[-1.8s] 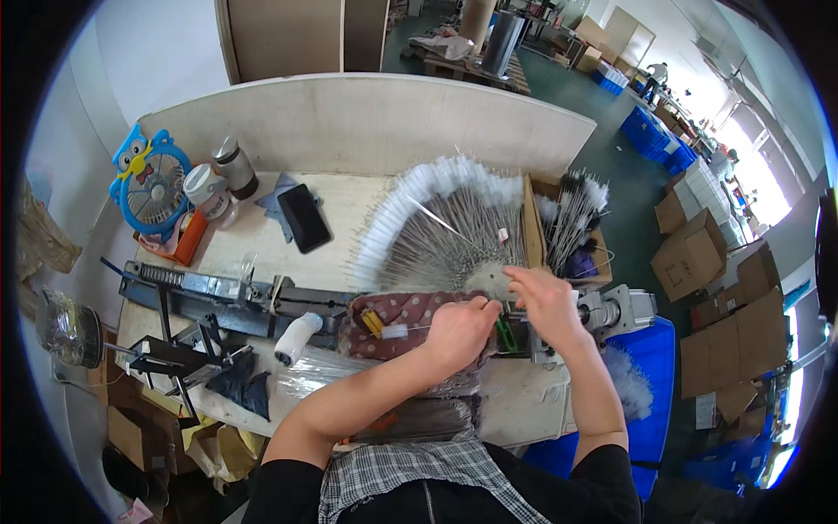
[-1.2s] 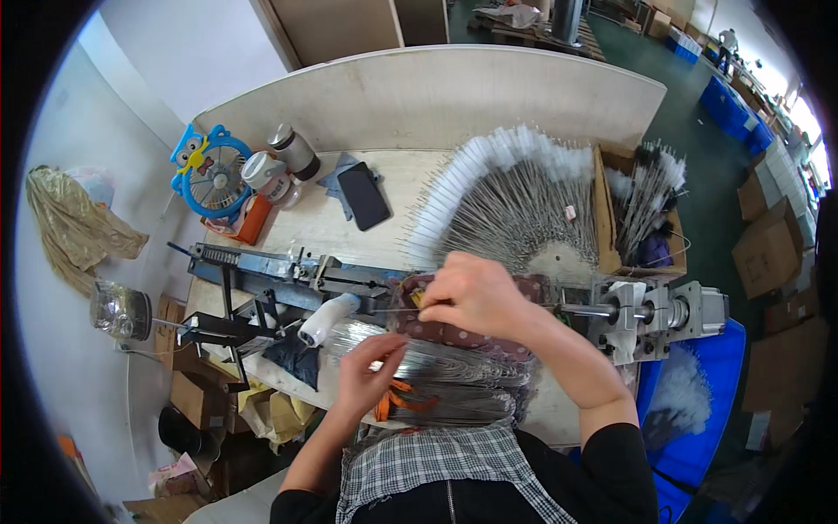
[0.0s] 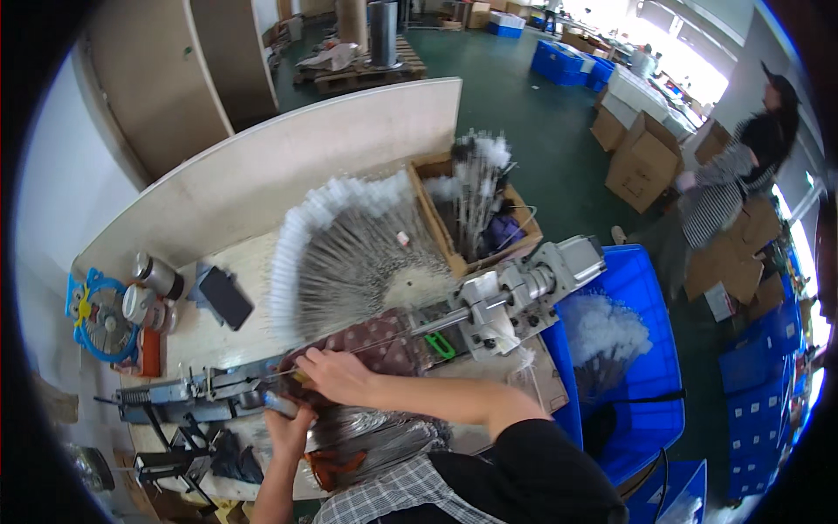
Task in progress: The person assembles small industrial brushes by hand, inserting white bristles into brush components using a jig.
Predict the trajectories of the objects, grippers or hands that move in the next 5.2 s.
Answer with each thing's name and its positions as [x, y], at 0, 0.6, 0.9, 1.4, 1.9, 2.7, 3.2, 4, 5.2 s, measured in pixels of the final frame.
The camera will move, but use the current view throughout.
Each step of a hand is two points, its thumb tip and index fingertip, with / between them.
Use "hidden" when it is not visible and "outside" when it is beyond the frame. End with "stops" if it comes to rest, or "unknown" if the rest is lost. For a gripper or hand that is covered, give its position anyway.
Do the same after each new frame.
brass bristle clamp: [301, 377] [311, 399] [311, 404] [327, 357] [282, 356] [296, 362] [288, 365] [297, 359] [311, 380]
wire brush stem: [367, 347] [343, 354] stops
white bristle tuft: hidden hidden hidden [308, 371] [273, 377] [238, 390] [241, 392] [245, 398] [261, 386]
left hand: [307, 405]/[301, 401] [210, 443]/[219, 444] [216, 441]/[222, 439] [310, 371]/[316, 370] [281, 379]/[287, 379] [270, 376]/[294, 366] [289, 376]/[291, 369] [294, 374]/[294, 367] [296, 407]/[302, 390]
right hand: [312, 378]/[307, 367] [327, 399]/[327, 386] [331, 405]/[331, 393] [339, 357]/[331, 346] [299, 358]/[303, 354] [297, 369]/[292, 357] [305, 376]/[290, 364] [313, 373]/[297, 360] [372, 388]/[369, 378]

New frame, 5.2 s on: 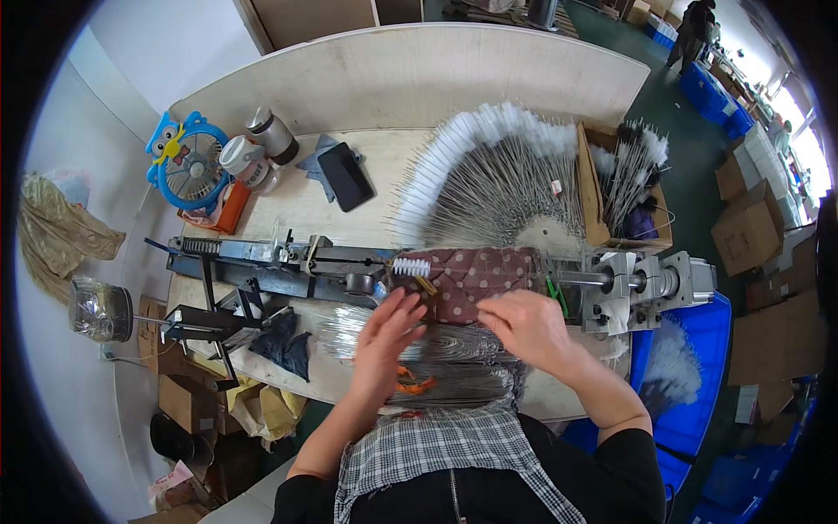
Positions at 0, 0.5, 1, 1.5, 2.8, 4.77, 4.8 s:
white-wrapped lever handle: [378, 293] [378, 293] [400, 312] [327, 301] [332, 300] [381, 314] [381, 314]
brass bristle clamp: [422, 286] [422, 286] [422, 286] [422, 286] [422, 286] [465, 268] [468, 270]
wire brush stem: hidden hidden hidden [507, 343] [484, 277] hidden hidden
black cutter lever: [227, 362] [211, 349] [225, 362] stops
left hand: [396, 311]/[403, 296] [206, 371]/[219, 373] [403, 310]/[409, 299] [441, 355]/[461, 365] [339, 300]/[365, 313] [446, 281]/[457, 284] [449, 280]/[460, 283]
right hand: [487, 320]/[488, 309] [509, 345]/[514, 343] [518, 344]/[518, 337] [568, 339]/[563, 331] [388, 272]/[396, 268] [480, 272]/[478, 256] [481, 273]/[480, 258]

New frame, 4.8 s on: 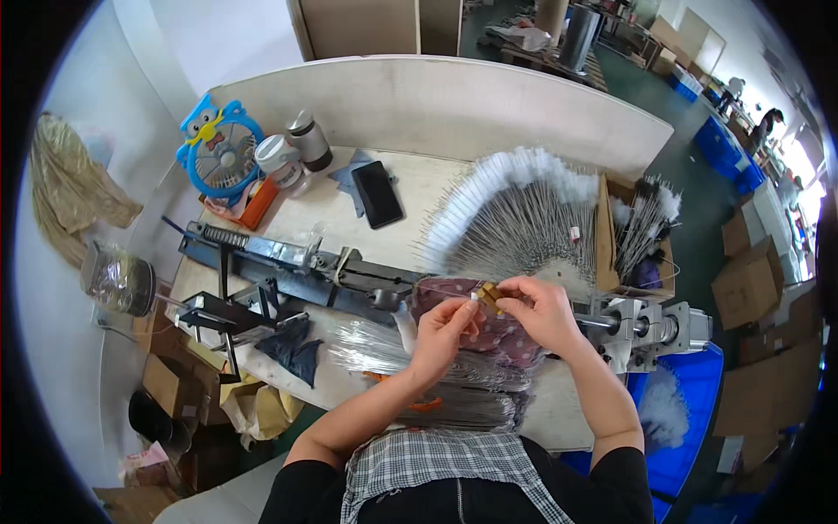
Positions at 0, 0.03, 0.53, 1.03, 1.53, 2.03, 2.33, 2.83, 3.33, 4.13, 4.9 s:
brass bristle clamp: [491, 296] [494, 298] [447, 274] [453, 287] [442, 281] [441, 287] [443, 284] [446, 285] [443, 285] [441, 301] [441, 301]
white bristle tuft: [474, 296] [478, 299] [441, 284] [431, 289] [434, 283] [437, 297] [439, 293] [441, 293] [439, 292] [452, 291] [452, 291]
black cutter lever: [232, 355] [232, 355] [232, 355] [232, 355] [232, 355] [232, 355] [232, 355] [232, 355] [232, 355] [232, 355] [213, 340]
left hand: [472, 306]/[482, 310] [475, 305]/[484, 309] [435, 293]/[444, 294] [411, 283]/[450, 287] [433, 291]/[440, 287] [435, 296]/[442, 287] [433, 294]/[442, 286] [431, 292]/[445, 289] [438, 294]/[442, 289] [409, 295]/[434, 285] [203, 354]/[217, 358]
right hand: [506, 301]/[506, 286] [507, 303]/[507, 288] [461, 277]/[463, 271] [453, 297]/[460, 278] [453, 298]/[451, 282] [459, 303]/[457, 286] [459, 302]/[457, 283] [454, 300]/[457, 276] [459, 304]/[464, 284] [500, 315]/[501, 304] [532, 368]/[531, 363]

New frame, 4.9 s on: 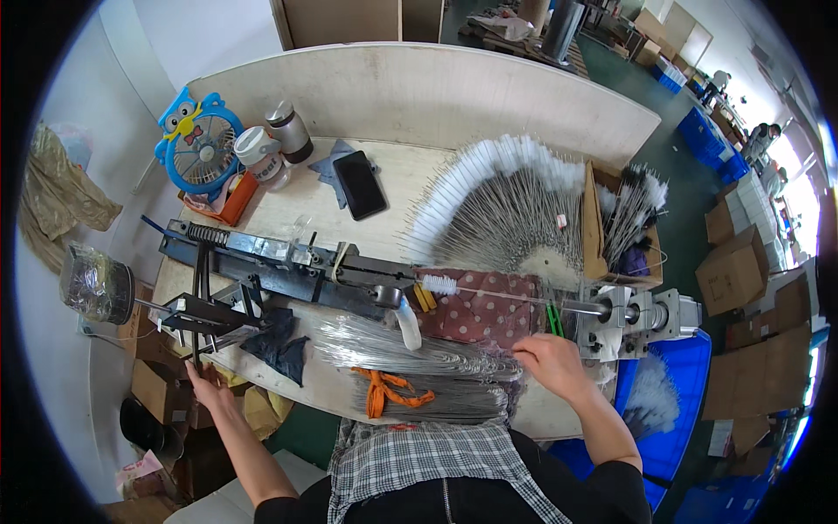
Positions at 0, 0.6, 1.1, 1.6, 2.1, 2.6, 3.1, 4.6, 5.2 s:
white-wrapped lever handle: [407, 324] [376, 304] [354, 309] [354, 309] [360, 308] [407, 322] stops
brass bristle clamp: [424, 297] [424, 297] [424, 297] [424, 297] [424, 297] [424, 297] [427, 316] [500, 299] [436, 283]
wire brush stem: hidden [478, 358] [537, 242] [552, 281] [520, 292] [513, 296] [504, 301] stops
white bristle tuft: hidden hidden hidden hidden hidden hidden hidden [458, 279] [420, 279]
black cutter lever: [195, 346] [216, 356] stops
left hand: [186, 361]/[201, 364] [359, 277]/[393, 292] [548, 301]/[551, 286] [506, 275]/[511, 252] [342, 311]/[365, 313] [403, 311]/[399, 326] [377, 317]/[366, 310] [452, 287]/[458, 289] [421, 287]/[433, 292]
right hand: [519, 357]/[518, 352] [531, 353]/[525, 342] [580, 279]/[577, 268] [543, 297]/[546, 296] [406, 281]/[409, 277] [439, 292]/[443, 284] [429, 326]/[438, 312] [512, 305]/[507, 289] [444, 280]/[444, 272]

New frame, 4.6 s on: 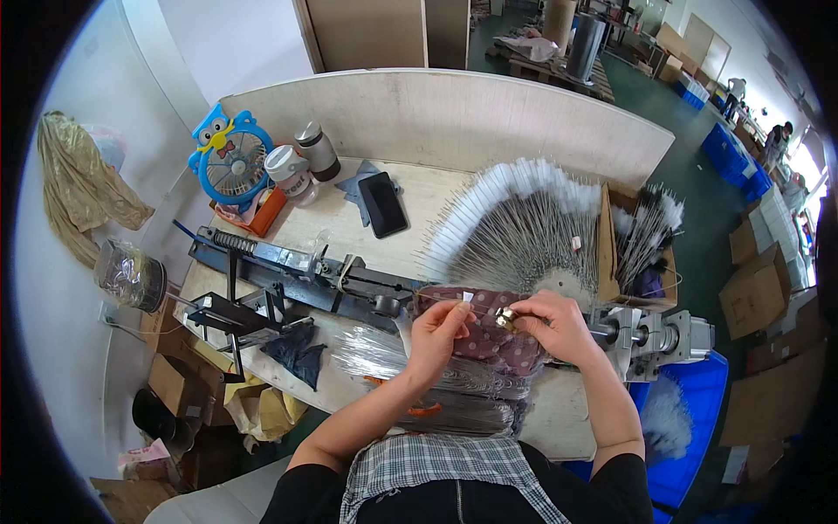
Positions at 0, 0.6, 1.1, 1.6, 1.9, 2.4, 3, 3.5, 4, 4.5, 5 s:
white-wrapped lever handle: [405, 333] [405, 333] [405, 333] [405, 333] [405, 333] [405, 333] [405, 333] [405, 333] [405, 333] [405, 333] [389, 319]
brass bristle clamp: [507, 318] [448, 300] [441, 301] [436, 294] [430, 293] [433, 294] [434, 293] [436, 310] stops
white bristle tuft: [467, 297] [411, 295] [415, 294] [420, 301] [408, 302] [411, 304] [413, 302] [439, 302] stops
left hand: [464, 306]/[470, 308] [435, 304]/[446, 310] [417, 298]/[434, 296] [435, 303]/[442, 297] [432, 304]/[440, 297] [426, 304]/[439, 298] [429, 302]/[438, 296] [395, 302]/[439, 297] [267, 349]/[279, 345] [284, 357]/[294, 357] [382, 299]/[408, 315]
right hand: [519, 324]/[514, 309] [455, 298]/[456, 291] [439, 306]/[440, 283] [461, 313]/[456, 295] [452, 311]/[446, 294] [448, 308]/[446, 287] [454, 310]/[455, 291] [476, 319]/[476, 310] [510, 373]/[512, 364] [527, 378]/[529, 373] [543, 379]/[537, 373]

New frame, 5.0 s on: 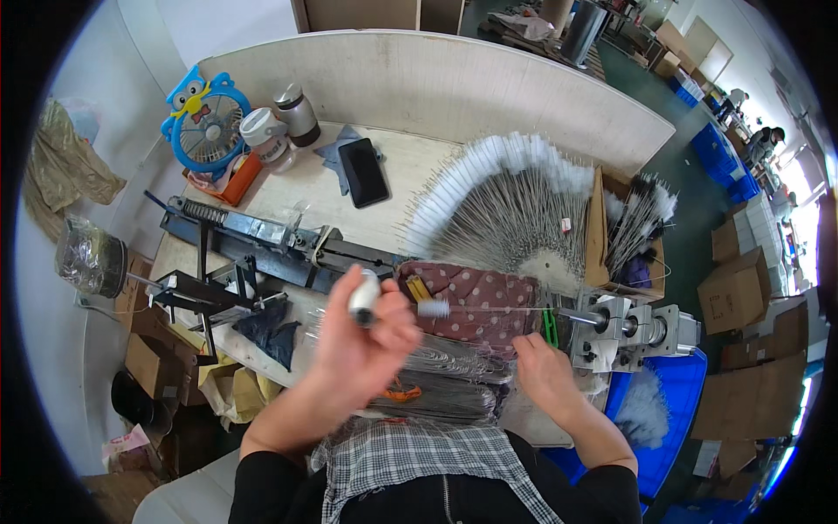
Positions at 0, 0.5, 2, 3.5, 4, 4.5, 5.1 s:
white-wrapped lever handle: [364, 297] [343, 296] [399, 315] [381, 314] hidden hidden hidden
brass bristle clamp: [418, 290] [418, 290] [418, 290] [458, 280] [457, 286] [425, 280] [409, 266]
wire brush stem: [481, 309] [466, 292] hidden hidden hidden hidden hidden
wire brush stem: [471, 360] [532, 245] [507, 294] hidden [450, 279] stops
white bristle tuft: [433, 308] [435, 287] hidden hidden hidden hidden hidden
white bristle tuft: hidden hidden hidden [448, 287] [413, 271] stops
left hand: [357, 276]/[386, 294] [543, 314]/[544, 298] [401, 306]/[393, 320] [445, 293]/[455, 296] [416, 284]/[424, 286] [403, 278]/[425, 290] [406, 279]/[413, 275]
right hand: [526, 361]/[520, 354] [581, 282]/[577, 270] [411, 273]/[414, 265] [477, 287]/[474, 272] [477, 289]/[477, 278] [435, 272]/[433, 270] [426, 285]/[422, 267]

